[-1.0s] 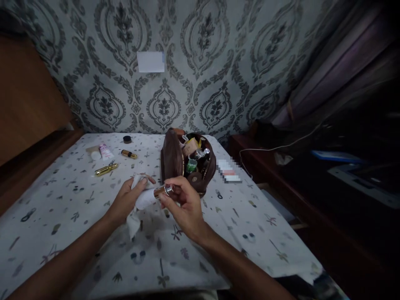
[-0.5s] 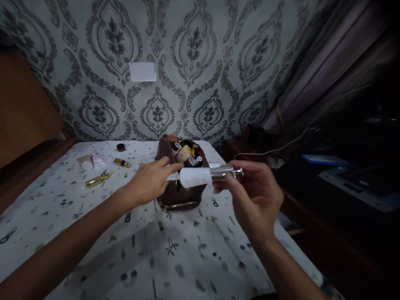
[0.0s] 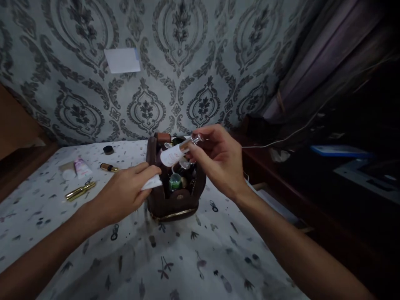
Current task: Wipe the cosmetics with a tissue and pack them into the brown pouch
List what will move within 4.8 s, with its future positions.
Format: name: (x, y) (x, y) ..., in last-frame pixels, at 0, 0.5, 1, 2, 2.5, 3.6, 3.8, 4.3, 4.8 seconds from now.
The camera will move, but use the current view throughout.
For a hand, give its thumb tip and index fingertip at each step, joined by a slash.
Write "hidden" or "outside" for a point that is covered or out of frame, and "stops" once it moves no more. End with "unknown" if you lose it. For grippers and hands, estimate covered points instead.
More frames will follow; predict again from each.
white cosmetic tube with silver cap: (179, 151) (172, 157) (176, 144) (181, 126) (173, 140) (182, 120) (189, 105) (174, 130) (173, 133)
white tissue: (152, 182) (144, 186) (146, 186) (163, 149) (158, 151) (156, 151) (154, 151) (148, 151) (148, 152)
pink bottle with shiny round cap: hidden hidden hidden (172, 148) (168, 149) (167, 149) (165, 149) (161, 151) (160, 151)
left hand: (145, 183)/(160, 176) (142, 185)/(159, 172) (141, 186)/(160, 173) (159, 150)/(174, 148) (156, 150)/(172, 146) (158, 151)/(169, 146) (156, 151)/(168, 146) (150, 152)/(163, 146) (148, 154)/(162, 146)
right hand: (187, 144)/(193, 138) (174, 152)/(175, 149) unknown

